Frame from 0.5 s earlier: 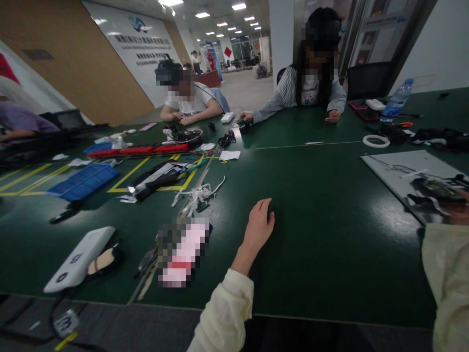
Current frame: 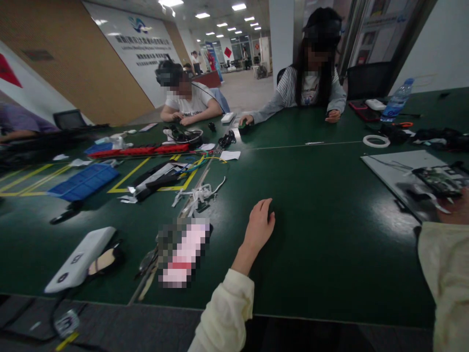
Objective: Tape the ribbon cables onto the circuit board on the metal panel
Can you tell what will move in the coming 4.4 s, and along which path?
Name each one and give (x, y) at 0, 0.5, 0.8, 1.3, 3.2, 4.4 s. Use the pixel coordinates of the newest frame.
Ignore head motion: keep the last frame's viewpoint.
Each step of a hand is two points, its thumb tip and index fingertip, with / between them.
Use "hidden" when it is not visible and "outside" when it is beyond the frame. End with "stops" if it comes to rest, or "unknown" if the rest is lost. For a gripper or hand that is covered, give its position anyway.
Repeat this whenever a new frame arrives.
green circuit board in black bracket with cables: hidden (393, 176) (341, 197) (303, 219) stops
white tape strip: (415, 174) (415, 174) (415, 174) (415, 174) hidden (263, 233)
left hand: (273, 213)/(274, 199) (273, 213)/(274, 199) (269, 206)/(267, 194) (296, 232)/(290, 202) (298, 234)/(293, 211) (298, 235)/(293, 212)

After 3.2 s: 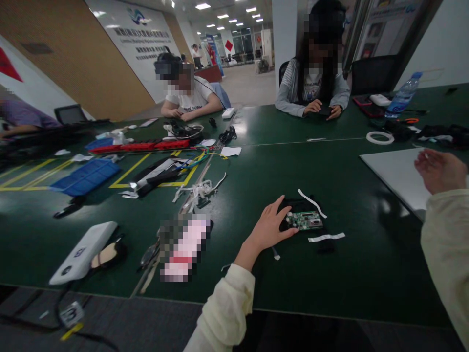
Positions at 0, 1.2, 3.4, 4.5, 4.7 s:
grey metal panel: (424, 191) (424, 191) (436, 210) (345, 214) (327, 215)
green circuit board in black bracket with cables: (304, 219) (305, 219) (306, 208) (305, 203) (305, 204)
white tape strip: hidden (262, 230) (276, 219) stops
left hand: (297, 231)/(293, 208) (297, 232)/(293, 209) (304, 226)/(301, 188) (301, 222)/(298, 182) (301, 221)/(298, 183)

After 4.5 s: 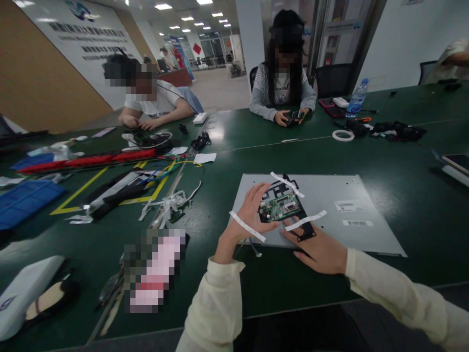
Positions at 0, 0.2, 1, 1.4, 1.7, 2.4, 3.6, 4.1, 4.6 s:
grey metal panel: (317, 210) (301, 214) (292, 219) stops
white tape strip: (248, 227) (249, 226) (259, 222) (261, 221) (263, 219) (245, 230) (242, 262) (267, 230) (267, 227)
left hand: (278, 225)/(271, 185) (279, 224)/(272, 186) (286, 224)/(284, 190) (286, 225)/(284, 194) (286, 224)/(284, 192) (268, 235)/(268, 198) (249, 239)/(250, 232) (289, 228)/(283, 201) (287, 223)/(284, 202)
right hand: (299, 255)/(283, 232) (292, 265)/(275, 243) (337, 207)/(326, 200) (323, 200)/(317, 189) stops

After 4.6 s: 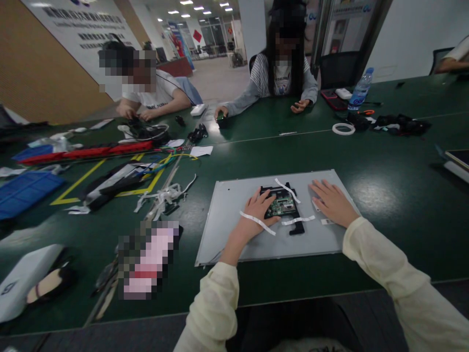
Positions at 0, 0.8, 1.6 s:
white tape strip: (258, 222) (274, 206) (274, 207)
left hand: (278, 219)/(276, 197) (282, 191)/(284, 181) (281, 194)/(281, 181)
right hand: (315, 199)/(310, 187) (315, 199)/(309, 187) (297, 200)/(297, 198)

